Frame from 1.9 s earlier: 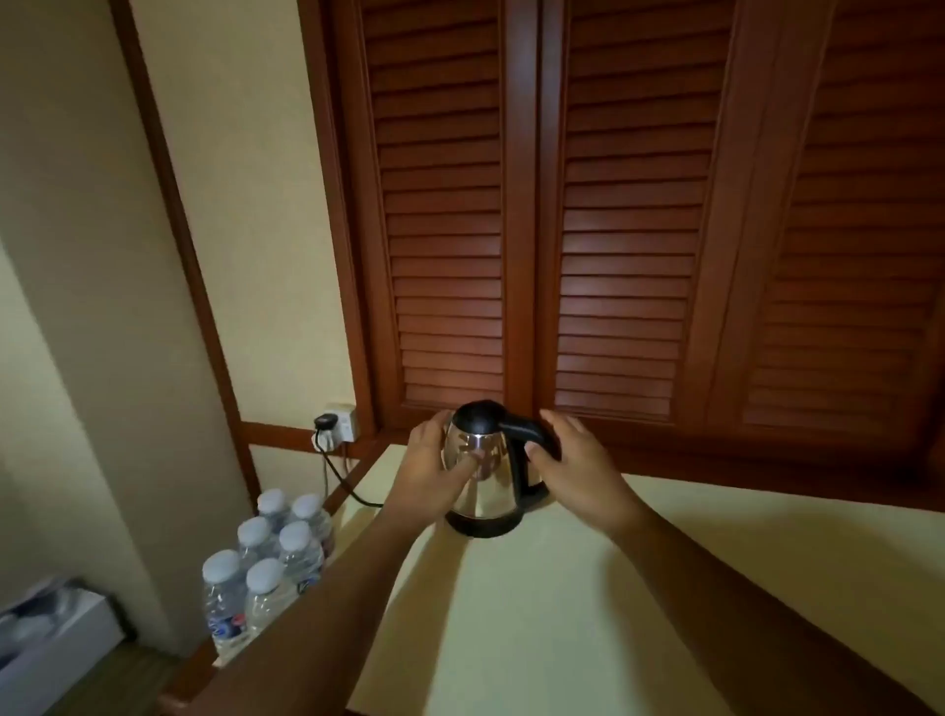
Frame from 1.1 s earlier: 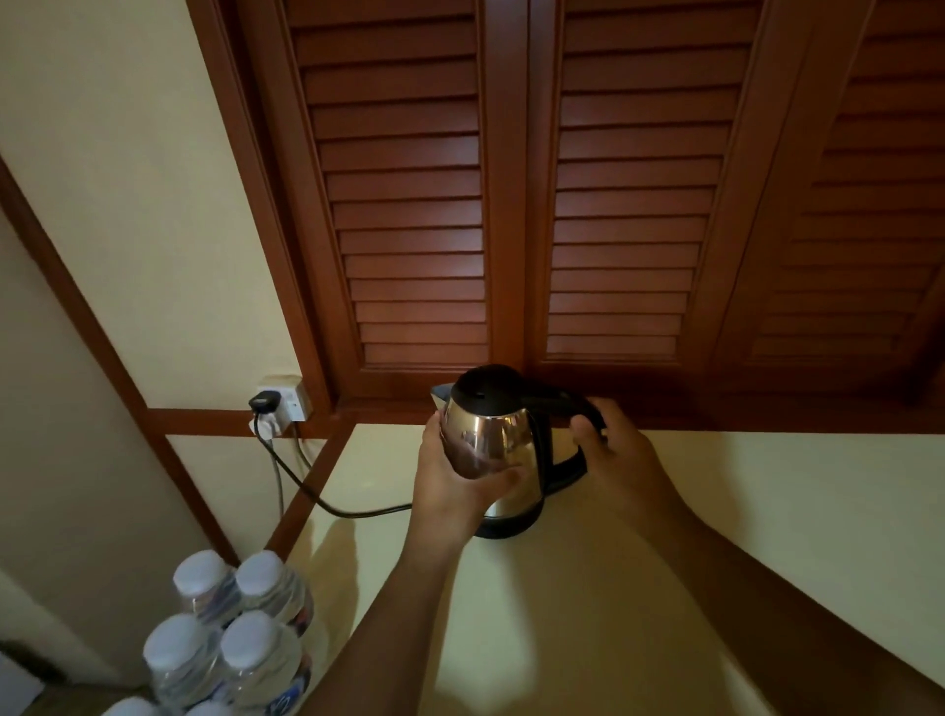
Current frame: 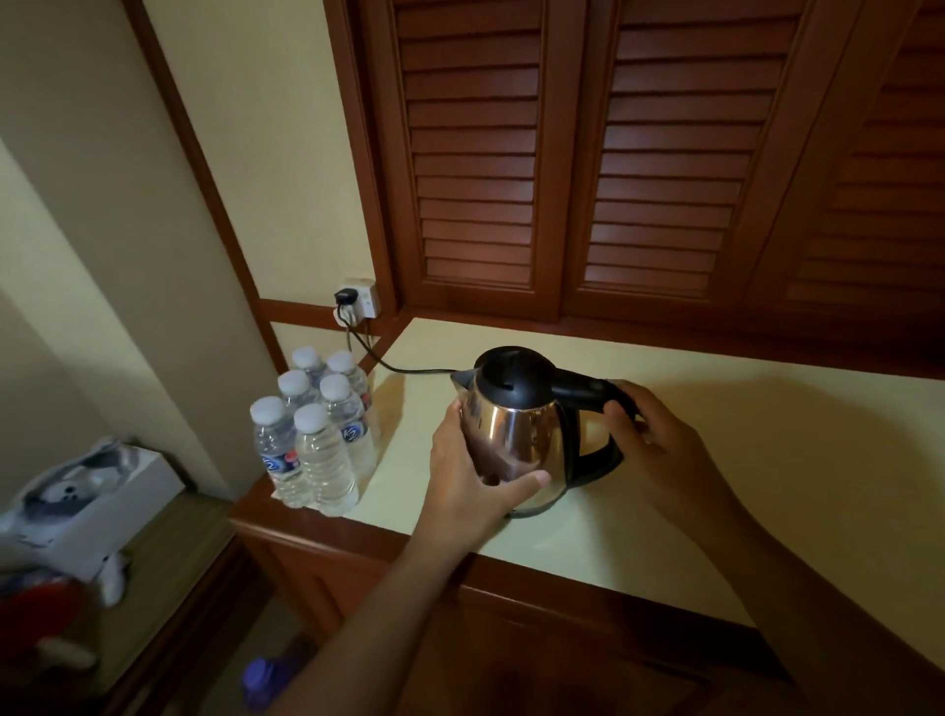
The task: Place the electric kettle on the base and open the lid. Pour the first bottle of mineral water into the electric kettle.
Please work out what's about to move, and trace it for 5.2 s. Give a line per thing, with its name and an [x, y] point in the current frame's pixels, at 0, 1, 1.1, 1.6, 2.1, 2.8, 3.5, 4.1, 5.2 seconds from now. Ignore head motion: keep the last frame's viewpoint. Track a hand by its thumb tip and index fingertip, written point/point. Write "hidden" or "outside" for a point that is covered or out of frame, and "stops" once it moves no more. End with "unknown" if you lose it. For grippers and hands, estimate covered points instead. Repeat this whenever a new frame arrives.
steel electric kettle: [520, 435] [499, 436] stops
unlabeled clear water bottle: [326, 464] [326, 464] [326, 464] [326, 464] [326, 464] [335, 474] [509, 504] [523, 498] [457, 404]
white bottle cap: [310, 418] [310, 418] [310, 418] [310, 418] [310, 418] [328, 422] [516, 444] [564, 441] [588, 518]
left hand: [548, 483]/[473, 391] [525, 503]/[463, 401] [525, 504]/[459, 403] [511, 493]/[476, 426] [308, 487]/[290, 436] [328, 499]/[288, 440] [510, 528]/[521, 453] [510, 524]/[527, 470] [468, 435]/[472, 370]
right hand: [610, 406]/[602, 383] [627, 342]/[603, 336] [635, 367]/[616, 347] [547, 484]/[549, 446] [342, 448]/[334, 420] [290, 435]/[319, 418] [500, 446]/[488, 435] [570, 442]/[536, 419] [564, 531]/[627, 484]

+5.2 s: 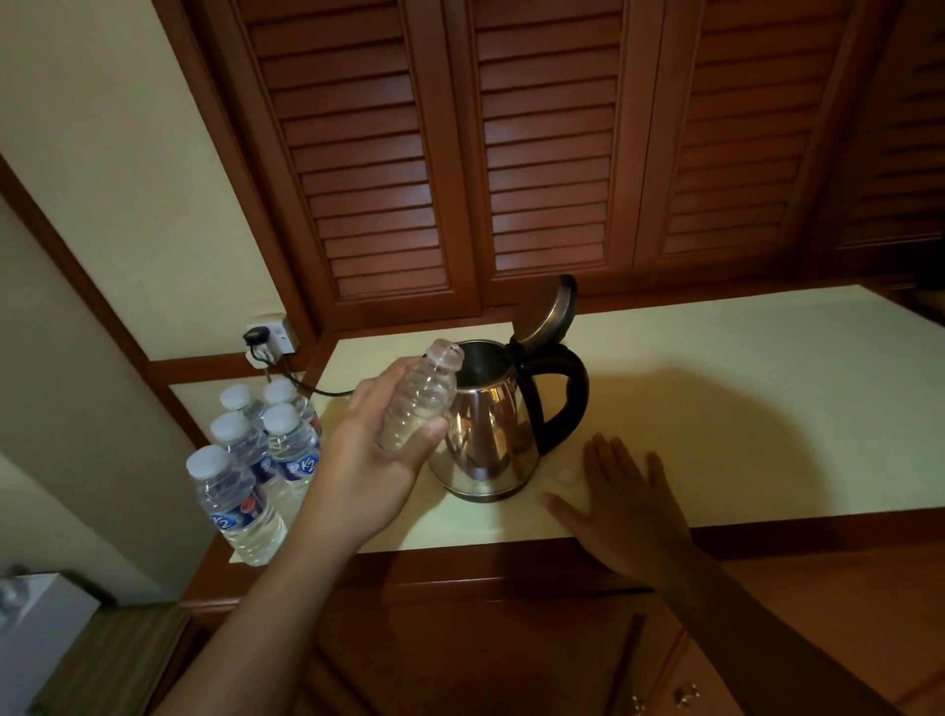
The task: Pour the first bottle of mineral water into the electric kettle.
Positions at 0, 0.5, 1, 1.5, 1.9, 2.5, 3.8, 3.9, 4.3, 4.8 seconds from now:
unlabeled clear water bottle: [416, 402] [402, 346] [410, 332] [425, 311] [429, 313] [409, 374] [424, 543] [427, 545] [424, 541] [439, 526]
white bottle cap: [565, 475] [565, 475] [565, 475] [565, 475] [565, 475] [571, 471] [504, 452] [508, 450] [501, 437] [586, 389]
left hand: [440, 422]/[428, 357] [407, 363]/[409, 306] [383, 358]/[440, 310] [410, 342]/[463, 316] [406, 342]/[456, 318] [442, 379]/[419, 318] [444, 487]/[487, 515] [451, 485]/[503, 526] unknown
right hand: [549, 495]/[589, 437] [550, 495]/[590, 438] [550, 494]/[588, 438] [563, 488]/[571, 440] [563, 484]/[569, 440] [563, 477]/[560, 474] [519, 481]/[483, 431] [524, 478]/[486, 427] [506, 466]/[476, 405] [484, 345]/[513, 406]

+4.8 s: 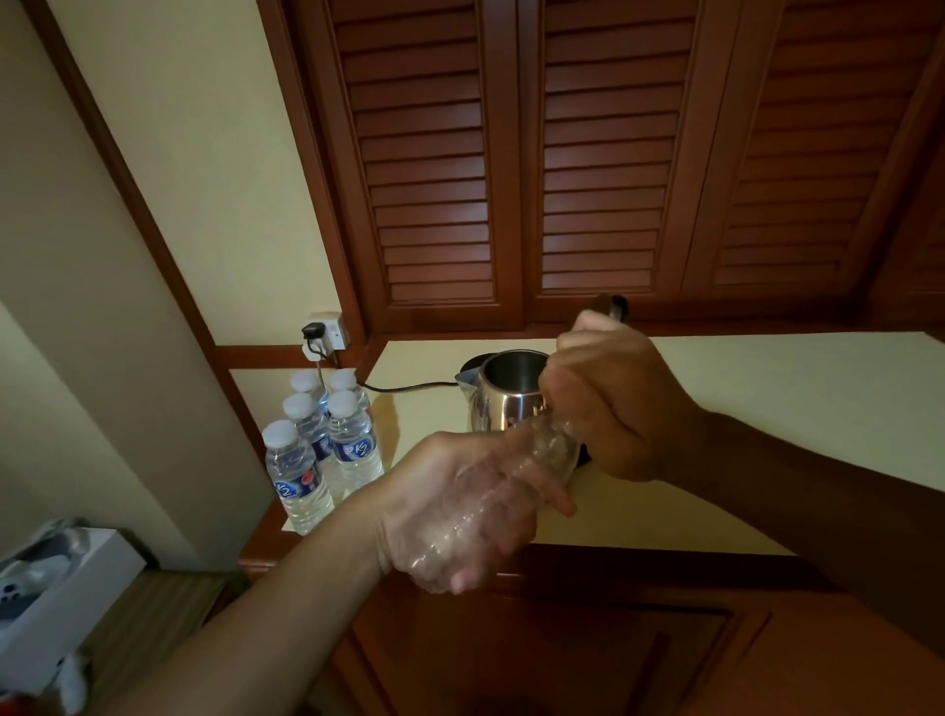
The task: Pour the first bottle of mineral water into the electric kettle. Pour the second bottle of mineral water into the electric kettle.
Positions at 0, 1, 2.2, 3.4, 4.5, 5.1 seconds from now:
unlabeled clear water bottle: [487, 509] [733, 404] outside hidden hidden hidden
blue-labeled water bottle: [297, 478] [297, 478] [297, 478] [297, 478] [297, 474] [415, 516]
white bottle cap: [640, 397] [757, 347] outside hidden hidden hidden
white bottle cap: [281, 434] [281, 434] [281, 434] [281, 434] [281, 433] [423, 466]
left hand: [538, 445]/[577, 512] [751, 447]/[719, 402] outside/[918, 304] [709, 454]/[695, 405] [329, 482]/[279, 471] [448, 533]/[407, 488]
right hand: [547, 349]/[566, 407] [746, 363]/[737, 337] outside/[943, 345] [757, 438]/[713, 408] [396, 531]/[405, 485] [399, 486]/[397, 442]

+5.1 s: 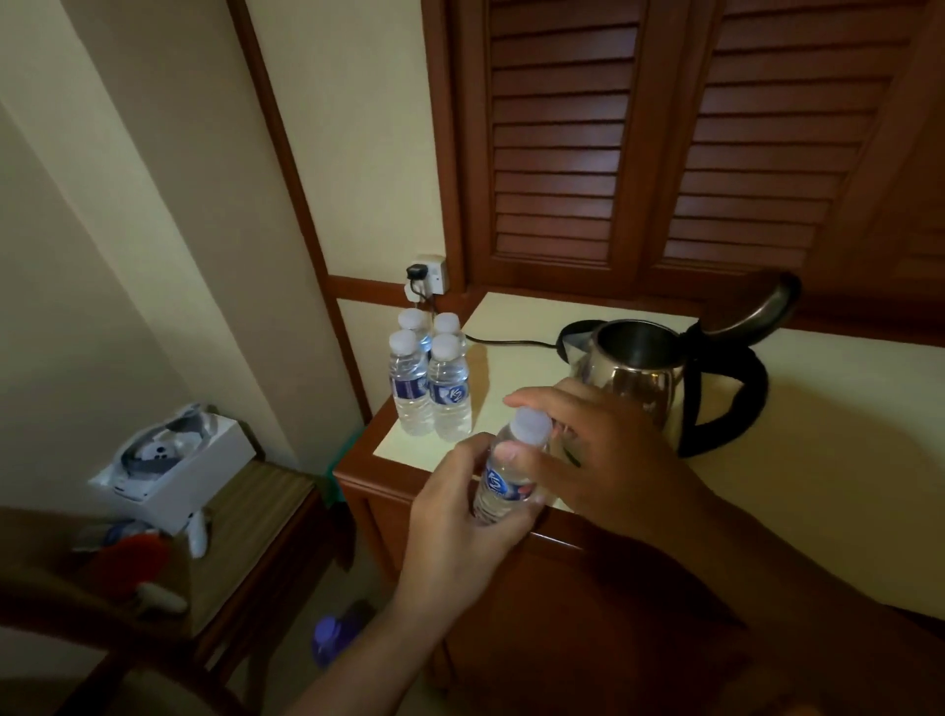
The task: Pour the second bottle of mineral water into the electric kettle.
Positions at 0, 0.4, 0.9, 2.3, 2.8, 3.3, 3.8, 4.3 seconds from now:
blue-labeled water bottle: [509, 472] [633, 468] [680, 478] [567, 330] [582, 312] [600, 299] [611, 289] [582, 309]
white bottle cap: [530, 425] [659, 408] [710, 412] [702, 497] [702, 497] [702, 497] [702, 497] [717, 491]
left hand: [540, 496]/[505, 443] [635, 509]/[625, 437] [642, 517]/[666, 461] [577, 360]/[572, 307] [572, 322]/[612, 266] [547, 308]/[622, 268] [556, 305]/[640, 266] [556, 333]/[599, 265]
right hand: [505, 440]/[504, 395] [620, 417]/[645, 420] [733, 431]/[671, 403] [683, 503]/[732, 463] [692, 503]/[728, 467] [699, 504]/[720, 461] [694, 503]/[693, 477] [706, 504]/[707, 473]

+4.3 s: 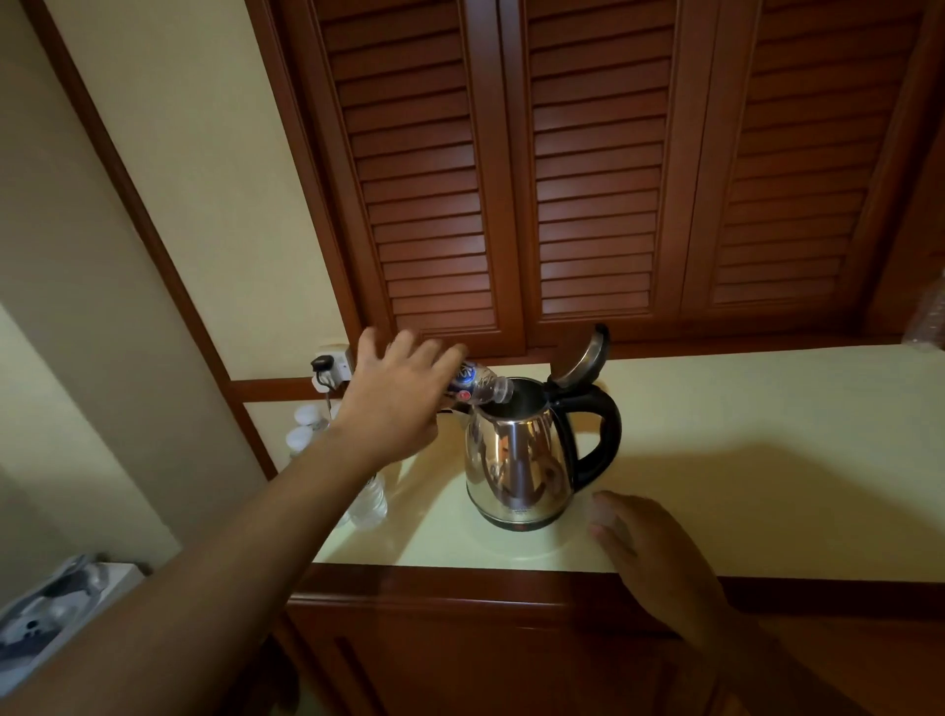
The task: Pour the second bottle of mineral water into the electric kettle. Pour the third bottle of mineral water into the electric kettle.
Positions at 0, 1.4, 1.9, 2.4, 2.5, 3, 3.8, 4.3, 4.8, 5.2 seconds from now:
blue-labeled water bottle: [450, 379] [525, 507] [685, 421] [905, 379] [935, 369] [924, 311] [907, 313] stops
blue-labeled water bottle: [366, 499] [366, 499] [366, 499] [366, 499] [366, 499] [366, 499] [366, 499] [366, 499] [366, 499] [352, 464]
white bottle cap: [602, 514] [599, 428] [798, 366] outside outside [935, 274] [926, 277] stops
right hand: [595, 528]/[594, 499] [572, 412]/[579, 433] [678, 338]/[749, 390] [944, 307]/[915, 311] outside outside outside/[931, 353] [731, 423]/[700, 397] [435, 538]/[414, 504] [404, 538]/[406, 500]

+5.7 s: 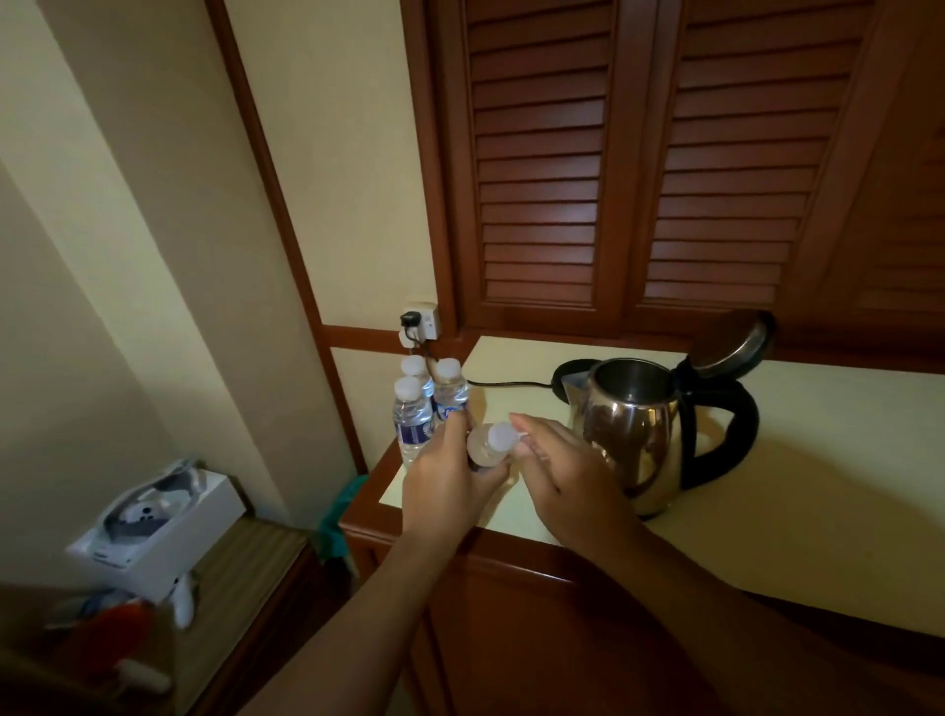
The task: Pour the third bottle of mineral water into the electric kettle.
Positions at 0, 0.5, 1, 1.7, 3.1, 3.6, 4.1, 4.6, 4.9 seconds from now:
blue-labeled water bottle: [484, 450] [553, 440] [622, 456] [568, 438] [579, 334] [591, 323] [586, 320] [579, 376] [624, 495]
white bottle cap: [502, 437] [574, 383] [650, 380] [754, 501] [711, 518] [711, 518] [717, 516] [731, 496] [729, 491]
left hand: [514, 454]/[474, 439] [592, 461]/[554, 412] [630, 465]/[639, 411] [595, 450]/[593, 407] [559, 360]/[621, 318] [574, 356]/[641, 320] [569, 359]/[635, 316] [618, 392]/[598, 353] [669, 525]/[660, 463]
right hand: [521, 443]/[512, 411] [529, 379]/[547, 383] [647, 382]/[608, 364] [743, 508]/[741, 509] [691, 528]/[725, 482] [703, 527]/[709, 497] [713, 524]/[722, 493] [722, 504]/[717, 486] [722, 507]/[712, 474]

